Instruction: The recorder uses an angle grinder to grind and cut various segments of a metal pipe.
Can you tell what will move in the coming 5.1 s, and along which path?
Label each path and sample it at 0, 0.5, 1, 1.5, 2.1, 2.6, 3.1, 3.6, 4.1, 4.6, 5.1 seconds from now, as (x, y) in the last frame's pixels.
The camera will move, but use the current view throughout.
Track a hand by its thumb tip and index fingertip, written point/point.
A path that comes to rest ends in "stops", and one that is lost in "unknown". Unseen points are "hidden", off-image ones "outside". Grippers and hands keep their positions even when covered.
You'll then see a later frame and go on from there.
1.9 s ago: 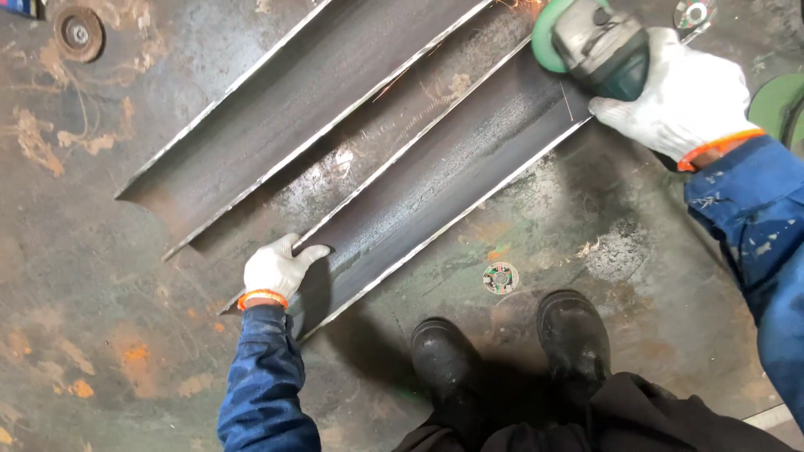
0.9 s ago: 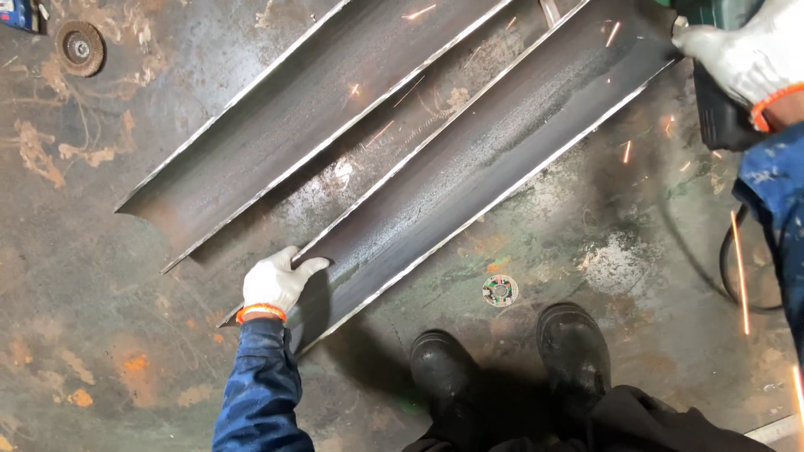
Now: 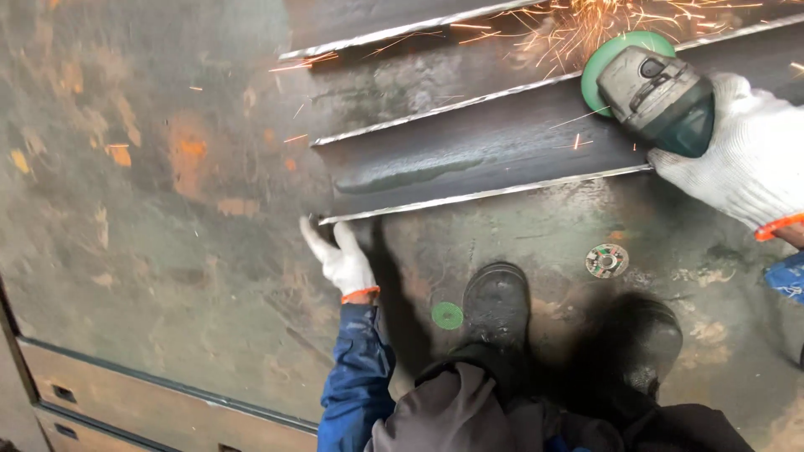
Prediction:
green corded angle grinder: (670, 110) (526, 130) (378, 170) (347, 177) (622, 97) (486, 170) (456, 226) (381, 246) (571, 208) (496, 227) (501, 234)
steel half-pipe segment: (578, 128) (505, 151) (459, 161) (449, 165) (484, 163) (456, 164) (441, 176) (444, 185) (465, 185) (461, 184) (485, 182)
left hand: (343, 222)/(295, 220) (357, 223)/(317, 218) (366, 224)/(314, 223) (368, 226)/(317, 221) (366, 224)/(319, 219) (363, 229)/(318, 221) (373, 240)/(328, 223) (365, 241)/(336, 226) (385, 240)/(338, 221) stops
right hand: (653, 155)/(720, 84) (538, 170)/(567, 98) (397, 204)/(403, 147) (367, 209)/(367, 154) (557, 164)/(584, 103) (479, 205)/(502, 152) (454, 272)/(482, 218) (384, 287)/(403, 221) (574, 265)/(586, 206) (492, 266)/(503, 212) (505, 287)/(532, 231)

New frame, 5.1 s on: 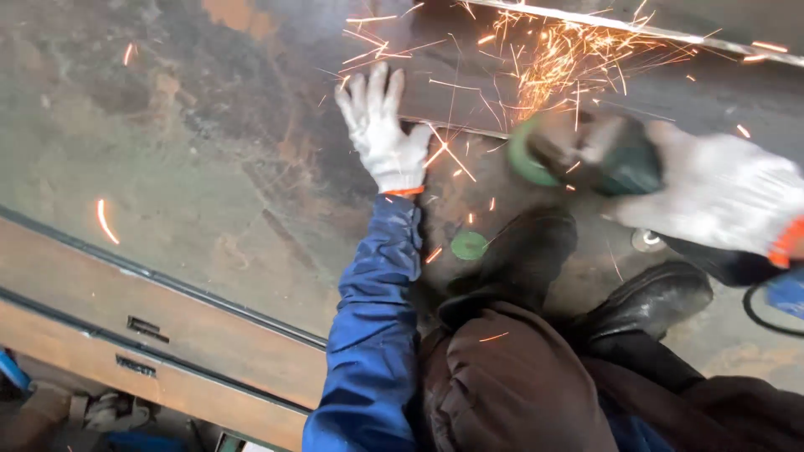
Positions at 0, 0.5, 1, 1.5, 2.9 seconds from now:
green corded angle grinder: (622, 157) (802, 203) (722, 170) (759, 200) outside
steel half-pipe segment: (628, 88) (682, 93) (685, 81) (685, 97) (700, 100)
left hand: (433, 123)/(401, 73) (435, 114)/(400, 70) (424, 109)/(390, 66) (427, 109)/(396, 64) (552, 136)/(558, 113)
right hand: (613, 218)/(653, 163) (789, 247)/outside (693, 229)/(739, 181) (726, 217)/(766, 191) outside

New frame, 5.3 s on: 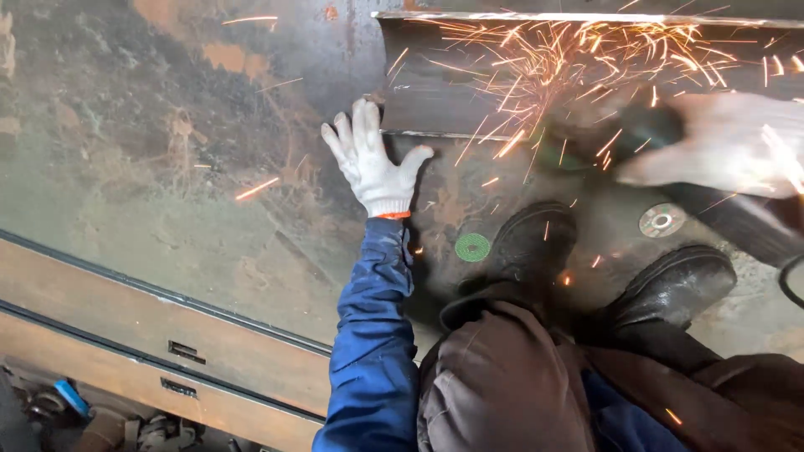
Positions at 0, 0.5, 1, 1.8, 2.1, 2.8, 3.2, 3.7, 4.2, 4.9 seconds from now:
green corded angle grinder: (647, 136) outside outside outside outside outside outside outside outside outside
steel half-pipe segment: (634, 78) (659, 81) (735, 50) (737, 65) (740, 56) (791, 12) outside (724, 66) (568, 117) (546, 145)
left hand: (429, 149)/(368, 102) (422, 149)/(361, 109) (552, 125)/(558, 81) (557, 113)/(568, 72) (556, 103)/(576, 60) (627, 78)/(639, 52) (639, 70)/(644, 42) (569, 114)/(550, 92) (494, 172)/(488, 122) (559, 207)/(538, 169)

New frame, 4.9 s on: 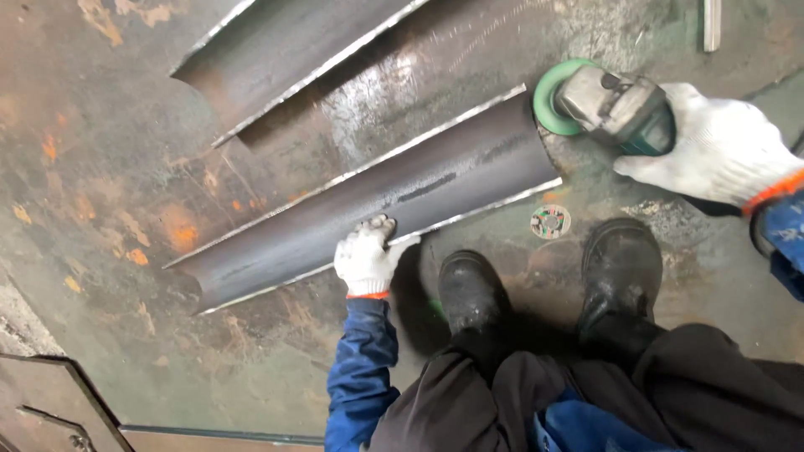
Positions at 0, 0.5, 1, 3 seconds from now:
green corded angle grinder: (641, 123) (618, 128) (614, 130) (689, 180)
right hand: (625, 175)/(681, 103) (603, 173)/(646, 105) (605, 177)/(645, 113) (719, 227)/(703, 177)

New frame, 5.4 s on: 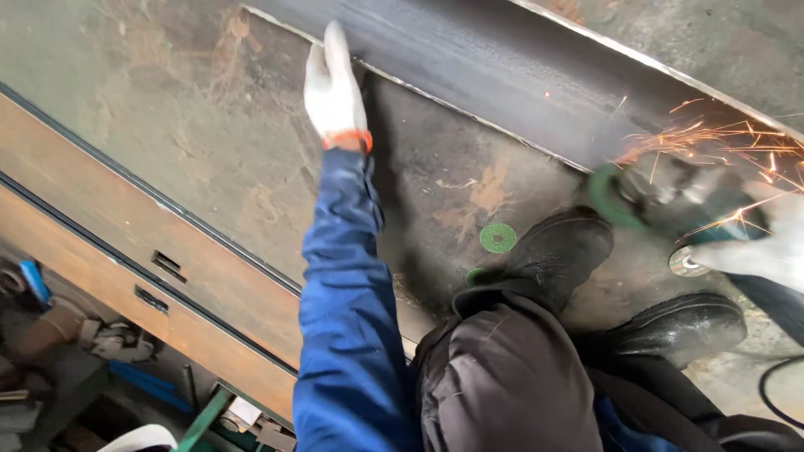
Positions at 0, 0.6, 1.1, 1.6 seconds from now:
green corded angle grinder: (710, 216) (584, 160) (645, 188) (567, 143)
left hand: (332, 38)/(315, 30) (349, 29)/(358, 62) (352, 36)/(363, 64) (357, 34)/(367, 60)
right hand: (723, 249)/(756, 196) (573, 214)/(620, 173) (657, 232)/(643, 189) (548, 184)/(589, 134)

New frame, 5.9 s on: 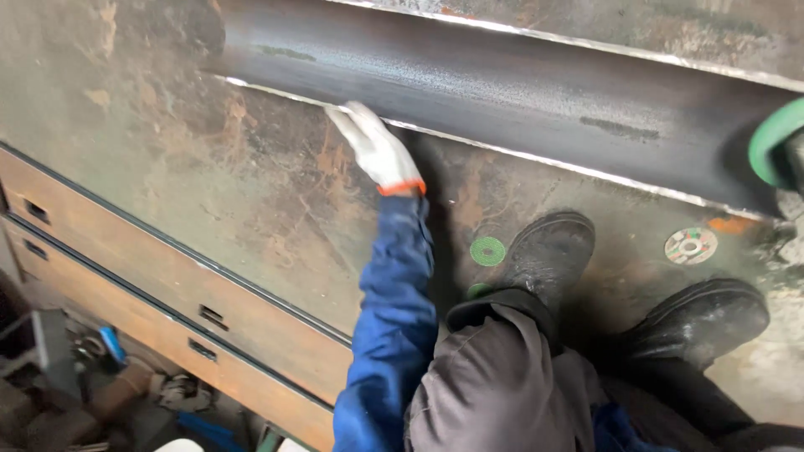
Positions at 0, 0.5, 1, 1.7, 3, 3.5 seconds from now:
green corded angle grinder: hidden hidden (523, 32) (369, 12) outside outside
steel half-pipe segment: (496, 94) (457, 73) (415, 62) (365, 67) (348, 52) (375, 59)
left hand: (363, 110)/(333, 102) (293, 93)/(261, 96) (297, 86)/(265, 94) (300, 71)/(272, 80) (318, 54)/(278, 60) (297, 51)/(270, 58)

